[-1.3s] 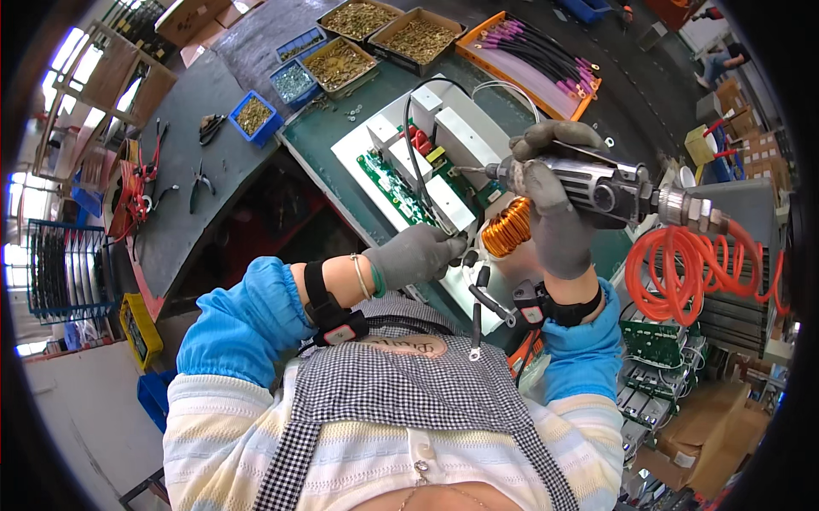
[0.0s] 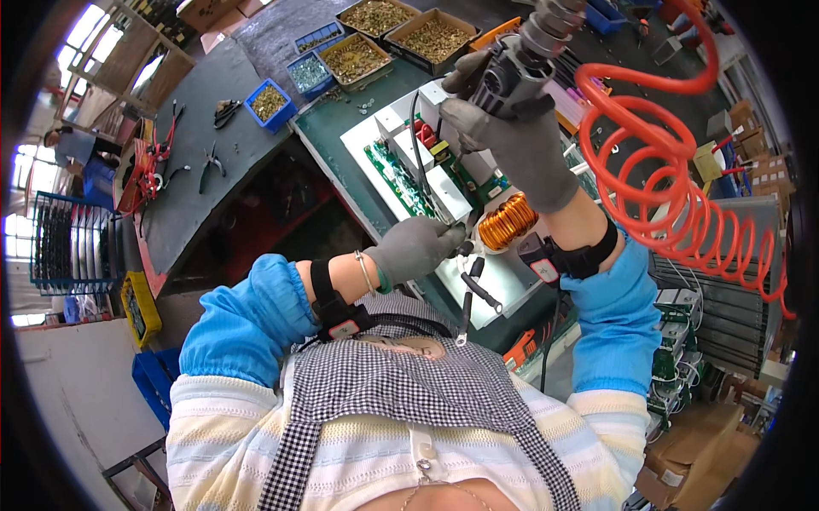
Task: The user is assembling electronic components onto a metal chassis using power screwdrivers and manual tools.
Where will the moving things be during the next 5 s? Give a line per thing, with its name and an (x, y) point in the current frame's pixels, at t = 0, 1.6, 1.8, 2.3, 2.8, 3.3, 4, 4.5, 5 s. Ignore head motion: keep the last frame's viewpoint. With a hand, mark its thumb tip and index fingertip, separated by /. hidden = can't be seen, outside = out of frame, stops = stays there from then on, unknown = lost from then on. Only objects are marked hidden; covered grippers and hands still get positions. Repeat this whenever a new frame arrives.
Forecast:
pneumatic screwdriver: (509, 79) (609, 198) (586, 191) (536, 163) (582, 188) (575, 170) (562, 187) (579, 160) (563, 129)
left hand: (459, 238)/(441, 254) (433, 263)/(452, 233) (432, 264)/(452, 229) (439, 264)/(461, 241) (436, 266)/(463, 227) (442, 263)/(457, 229) (426, 264)/(435, 247) (427, 267)/(447, 252) (429, 266)/(446, 254)
right hand: (452, 108)/(460, 73) (580, 177)/(596, 143) (535, 175)/(558, 139) (467, 162)/(486, 123) (521, 177)/(542, 134) (525, 163)/(538, 128) (505, 176)/(527, 141) (521, 141)/(538, 102) (497, 119)/(516, 89)

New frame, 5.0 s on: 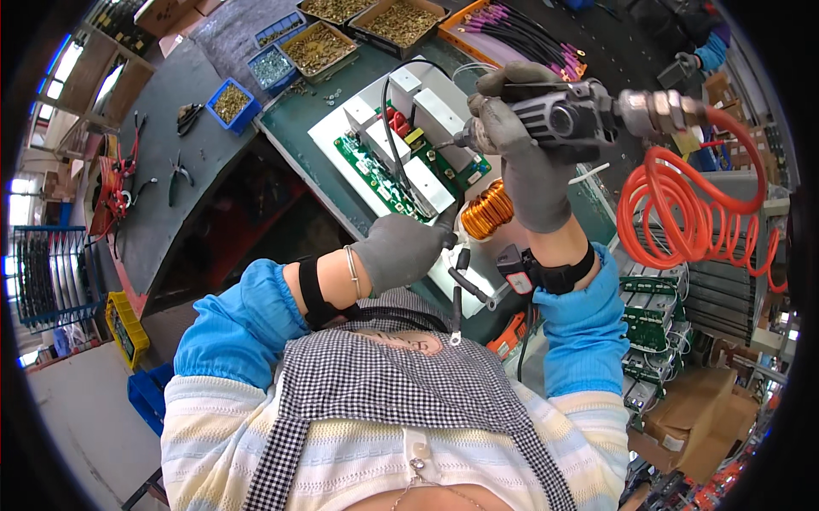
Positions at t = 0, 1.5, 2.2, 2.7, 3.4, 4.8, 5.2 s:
pneumatic screwdriver: (553, 118) (570, 72) (583, 253) (584, 261) (672, 297) (633, 255) (591, 255)
black-sleeved coil lead with ring terminal: (457, 309) (457, 309) (457, 309) (457, 309) (447, 307) (397, 242) (419, 248)
left hand: (413, 259)/(429, 245) (411, 251)/(428, 225) (385, 197)/(407, 211) (403, 231)/(417, 215) (466, 292)/(459, 303) (375, 217)/(405, 232) (433, 232)/(423, 247)
right hand: (483, 108)/(502, 76) (472, 72)/(468, 45) (591, 245)/(629, 185) (595, 238)/(611, 196) (712, 301)/(713, 269) (675, 257)/(677, 214) (619, 245)/(637, 193)

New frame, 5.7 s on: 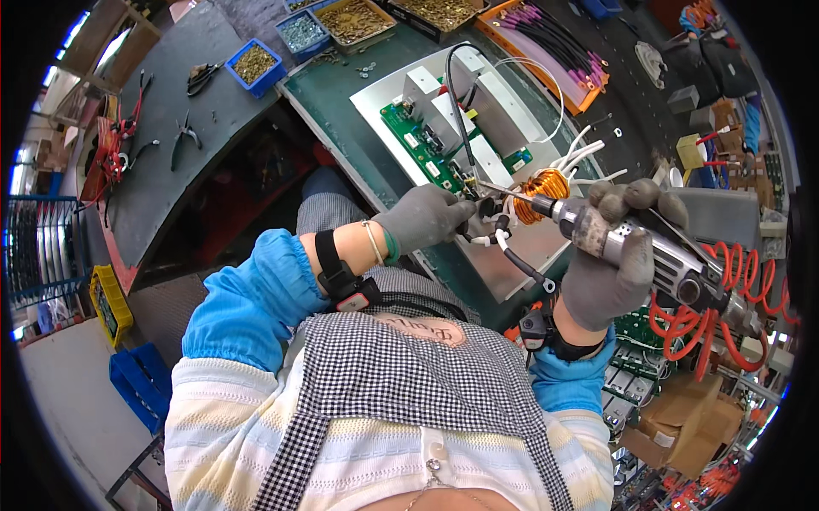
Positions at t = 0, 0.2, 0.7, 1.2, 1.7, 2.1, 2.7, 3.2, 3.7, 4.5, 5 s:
pneumatic screwdriver: (633, 250) (626, 248) (577, 223) (603, 230) (594, 235) (614, 258) (644, 251) (627, 221) (654, 213) (604, 228) (555, 142)
left hand: (468, 216)/(459, 224) (470, 212)/(448, 223) (458, 216)/(439, 232) (442, 205)/(442, 177) (436, 202)/(446, 175) (444, 200)/(453, 188) (429, 165)/(442, 164) (442, 182)/(453, 173) (431, 231)/(430, 238) (464, 209)/(462, 230) (465, 207)/(459, 230)
right hand: (630, 238)/(665, 192) (612, 236)/(647, 189) (532, 218)/(566, 169) (566, 225)/(607, 174) (553, 235)/(592, 175) (586, 255)/(628, 202) (659, 254)/(687, 201) (649, 201)/(659, 169) (682, 202)/(678, 177) (572, 207)/(603, 169) (490, 159)/(505, 104)

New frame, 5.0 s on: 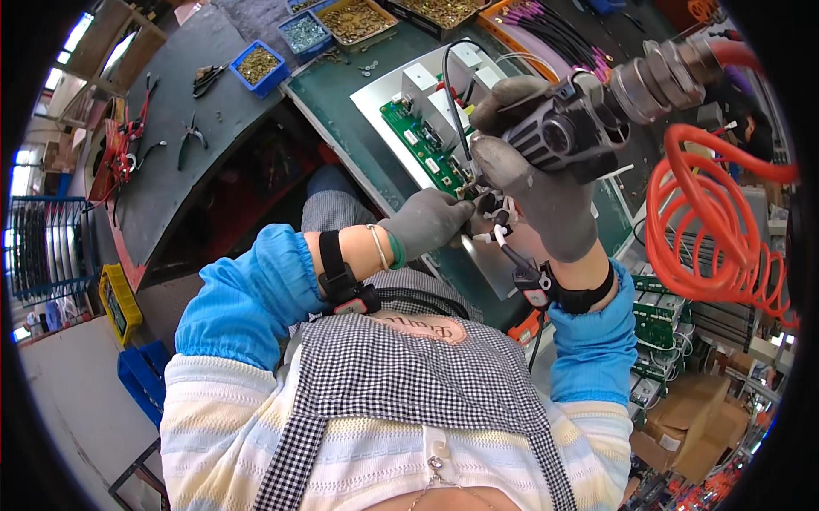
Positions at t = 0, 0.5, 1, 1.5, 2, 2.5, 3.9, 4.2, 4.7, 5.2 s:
pneumatic screwdriver: (550, 134) (548, 140) (573, 143) (640, 231) (636, 231) (644, 228) (683, 279) (683, 270) (656, 238) (599, 208)
black-sleeved coil lead with ring terminal: (514, 257) (514, 257) (514, 257) (514, 257) (514, 257) (514, 257) (461, 225) (450, 210) stops
left hand: (467, 204)/(461, 228) (466, 211)/(456, 229) (453, 206)/(448, 229) (448, 213)/(461, 200) (450, 220)/(468, 200) (455, 209)/(468, 168) (408, 225)/(414, 214) (435, 210)/(442, 211) (455, 193)/(450, 216) (458, 200)/(439, 220)
right hand: (484, 153)/(498, 98) (478, 159)/(491, 103) (516, 150)/(526, 102) (659, 219)/(677, 169) (652, 218)/(670, 177) (660, 205)/(669, 177) (712, 278)/(716, 247) (714, 271)/(716, 240) (685, 228)/(690, 192) (579, 180)/(607, 143)

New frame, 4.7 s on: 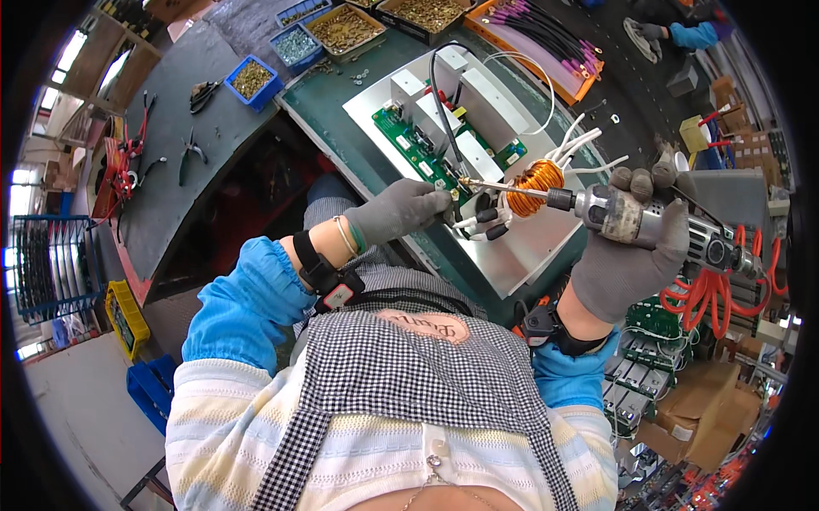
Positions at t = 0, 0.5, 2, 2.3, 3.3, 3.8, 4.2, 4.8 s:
pneumatic screwdriver: (650, 226) (588, 199) (518, 111) (621, 106) outside (458, 111) (487, 184) (446, 202)
left hand: (451, 195)/(447, 218) (454, 201)/(437, 222) (459, 209)/(448, 219) (367, 130)/(386, 144) outside (379, 17)/(412, 46) (318, 18)/(328, 15) outside
right hand: (679, 213)/(682, 176) (566, 173)/(592, 133) (451, 130)/(460, 106) (617, 134)/(647, 39) (279, 127)/(329, 91) (396, 134)/(451, 135) (440, 188)/(502, 179) (380, 212)/(445, 197)

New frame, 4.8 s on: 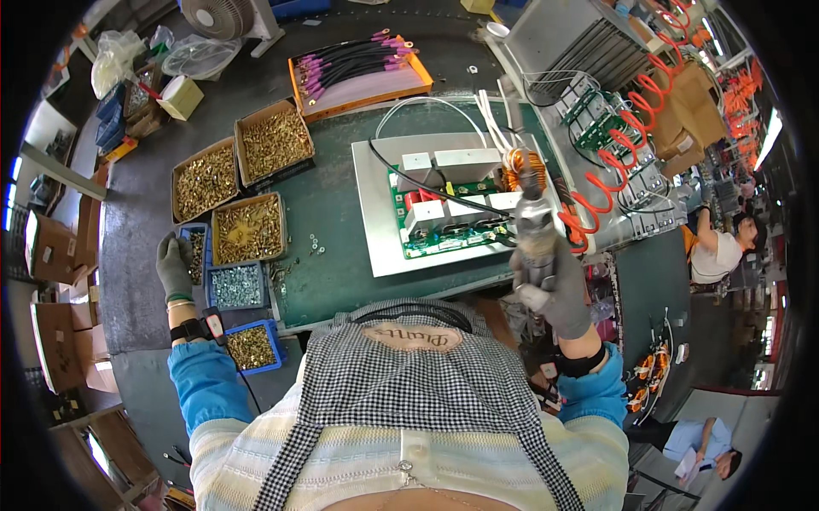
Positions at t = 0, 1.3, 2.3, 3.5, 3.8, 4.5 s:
pneumatic screwdriver: (535, 243) (569, 276) (582, 263) (604, 258) (597, 274) (601, 266)
long thin black wire: (416, 185) hidden hidden (566, 121) (558, 173) hidden
left hand: (174, 237)/(176, 230) (515, 188)/(511, 183) (549, 178)/(531, 167) (558, 176)/(575, 160) (362, 63)/(361, 51) (342, 80)/(341, 82)
right hand: (520, 289)/(525, 242) (589, 303)/(549, 256) (599, 290)/(562, 246) (601, 284)/(597, 244) (596, 287)/(593, 252) (590, 276)/(594, 261)

